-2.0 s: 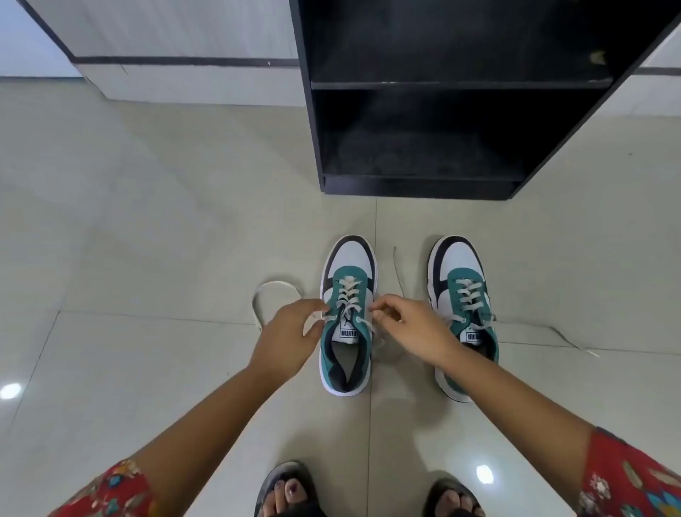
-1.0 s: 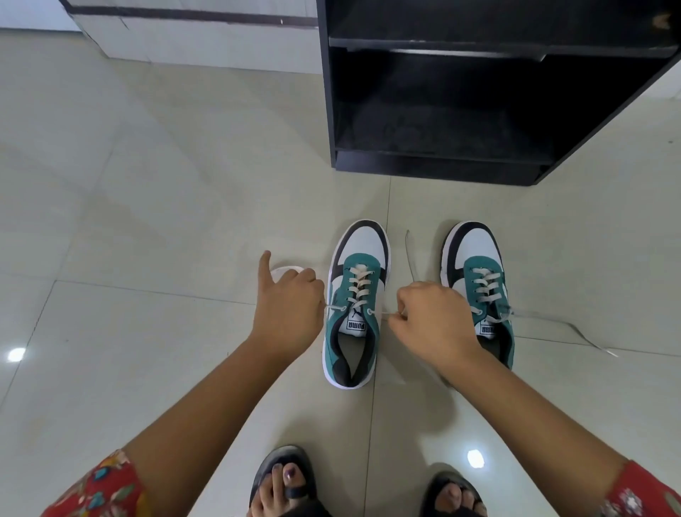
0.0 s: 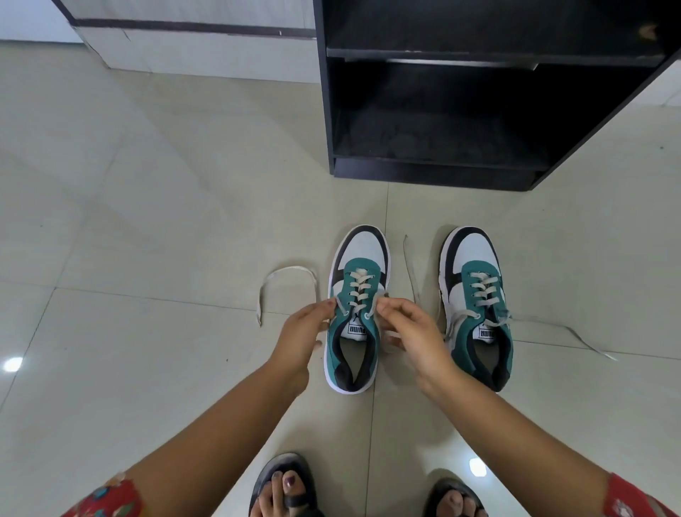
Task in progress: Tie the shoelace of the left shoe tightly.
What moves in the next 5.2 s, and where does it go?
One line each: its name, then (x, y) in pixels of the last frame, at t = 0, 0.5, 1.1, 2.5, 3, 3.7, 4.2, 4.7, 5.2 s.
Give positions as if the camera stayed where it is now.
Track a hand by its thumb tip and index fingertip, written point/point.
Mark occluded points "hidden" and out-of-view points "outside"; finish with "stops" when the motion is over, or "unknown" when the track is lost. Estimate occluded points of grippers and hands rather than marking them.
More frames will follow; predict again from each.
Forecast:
left hand: (333, 300)/(341, 303) (349, 275)/(363, 281) (349, 280)/(344, 295) (328, 302)/(338, 289) (325, 315)/(334, 292) (328, 304)/(326, 311) (319, 270)/(332, 296) (340, 281)/(349, 278) (353, 285)/(356, 288)
right hand: (376, 306)/(371, 308) (353, 299)/(342, 305) (365, 328)/(359, 296) (373, 304)/(369, 283) (399, 324)/(391, 310) (383, 311)/(382, 310) (383, 285)/(375, 301) (374, 279)/(373, 273) (362, 292)/(360, 276)

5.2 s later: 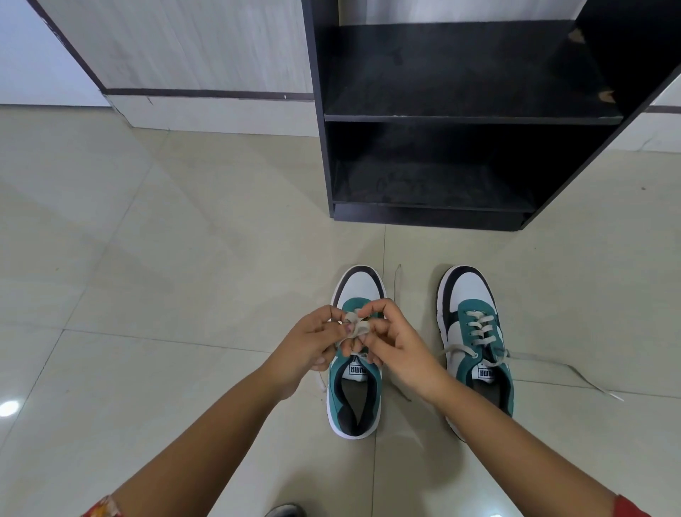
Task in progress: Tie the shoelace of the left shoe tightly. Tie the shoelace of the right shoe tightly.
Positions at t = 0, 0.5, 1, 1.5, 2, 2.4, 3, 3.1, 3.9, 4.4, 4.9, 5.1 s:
teal, white and black laced sneaker: (355, 351) (356, 352) (356, 351) (356, 351) (358, 350) (359, 349) (344, 339) (327, 332) (316, 321) stops
teal, white and black laced sneaker: (476, 349) (476, 349) (476, 349) (476, 349) (476, 349) (476, 349) (476, 349) (476, 349) (473, 354) (453, 349) stops
left hand: (351, 326)/(355, 329) (348, 339)/(350, 335) (348, 337)/(337, 333) (319, 336)/(322, 340) (302, 343)/(305, 338) (313, 338)/(310, 338) (316, 342)/(317, 321) (302, 336)/(300, 315) (426, 364)/(433, 360) (433, 343)/(444, 330) (444, 335)/(444, 329) (433, 323)/(430, 327)
right hand: (360, 333)/(359, 317) (363, 326)/(352, 338) (367, 309)/(368, 347) (394, 338)/(403, 350) (419, 333)/(436, 343) (410, 336)/(410, 346) (377, 369)/(366, 361) (382, 365)/(370, 362) (488, 394)/(499, 365) (476, 365)/(476, 359) (471, 353)/(472, 348) (490, 343)/(491, 351)

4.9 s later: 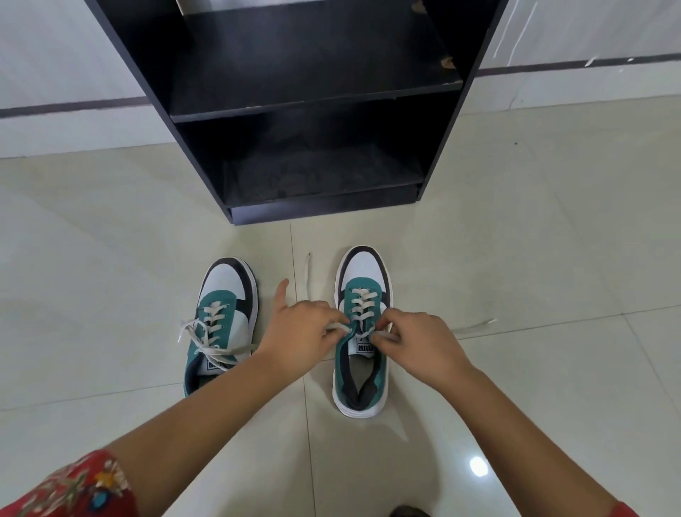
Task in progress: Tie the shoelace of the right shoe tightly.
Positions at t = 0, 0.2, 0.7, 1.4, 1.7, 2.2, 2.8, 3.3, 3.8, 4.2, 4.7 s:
left hand: (346, 320)/(348, 314) (333, 311)/(334, 315) (302, 316)/(299, 325) (338, 347)/(342, 335) (328, 340)/(340, 327) (343, 312)/(339, 328) (327, 335)/(321, 363) (336, 289)/(352, 309) (340, 296)/(339, 306) (340, 341)/(368, 311) (361, 332)/(351, 323)
right hand: (373, 332)/(377, 326) (390, 317)/(394, 324) (414, 322)/(418, 326) (380, 331)/(382, 331) (378, 328)/(380, 335) (375, 324)/(391, 337) (398, 327)/(413, 353) (369, 304)/(354, 316) (373, 291)/(369, 318) (361, 303)/(354, 315) (367, 293)/(373, 315)

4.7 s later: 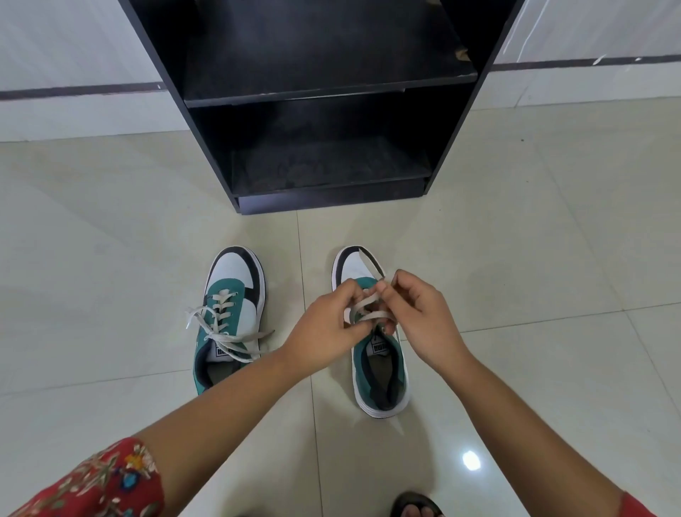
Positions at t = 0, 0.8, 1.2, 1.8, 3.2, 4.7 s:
left hand: (371, 321)/(362, 311) (366, 314)/(366, 320) (361, 306)/(365, 308) (339, 338)/(342, 314) (338, 329)/(342, 335) (330, 290)/(340, 310)
right hand: (379, 282)/(384, 304) (392, 285)/(390, 305) (404, 284)/(406, 305) (408, 328)/(406, 319) (377, 353)/(388, 344) (414, 293)/(407, 315)

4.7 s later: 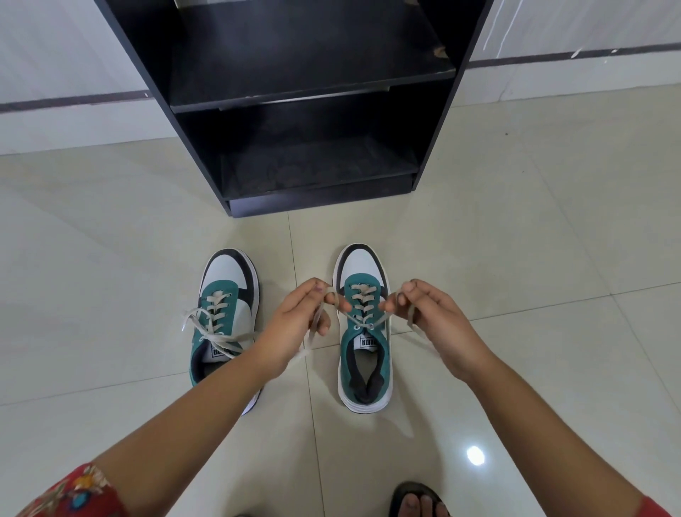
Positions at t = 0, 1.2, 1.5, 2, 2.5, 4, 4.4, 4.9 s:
teal, white and black laced sneaker: (363, 327) (363, 325) (363, 326) (364, 325) (364, 327) (367, 331) (363, 331) (343, 323)
left hand: (321, 285)/(331, 304) (359, 312)/(351, 309) (352, 311)/(351, 309) (354, 317)/(363, 311) (358, 329)/(363, 329) (339, 331)/(331, 311) (351, 349)/(341, 306) (246, 403)/(215, 362)
right hand: (403, 285)/(396, 306) (375, 298)/(370, 304) (368, 303)/(362, 310) (373, 287)/(377, 316) (358, 323)/(374, 343) (379, 354)/(393, 332) (382, 359)/(397, 313) (334, 407)/(349, 369)

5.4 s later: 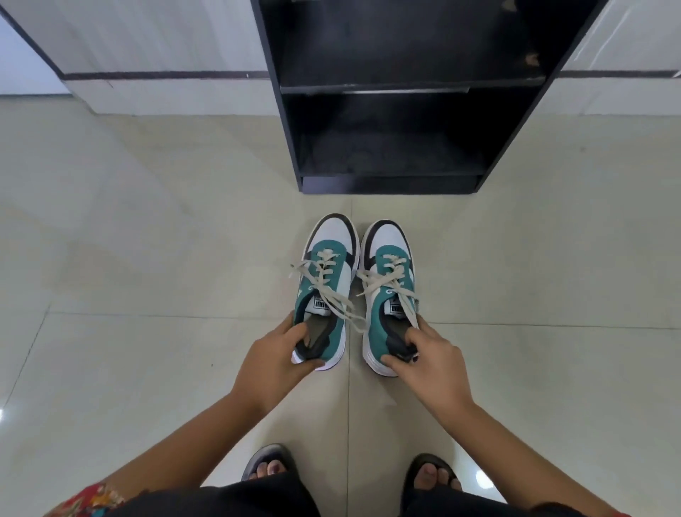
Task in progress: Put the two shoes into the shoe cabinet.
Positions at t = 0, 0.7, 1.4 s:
teal, white and black laced sneaker: (325, 291) outside outside
teal, white and black laced sneaker: (389, 297) outside outside
left hand: (324, 362)/(310, 350) (368, 63)/outside outside
right hand: (386, 362)/(410, 358) (558, 84)/(657, 27) outside

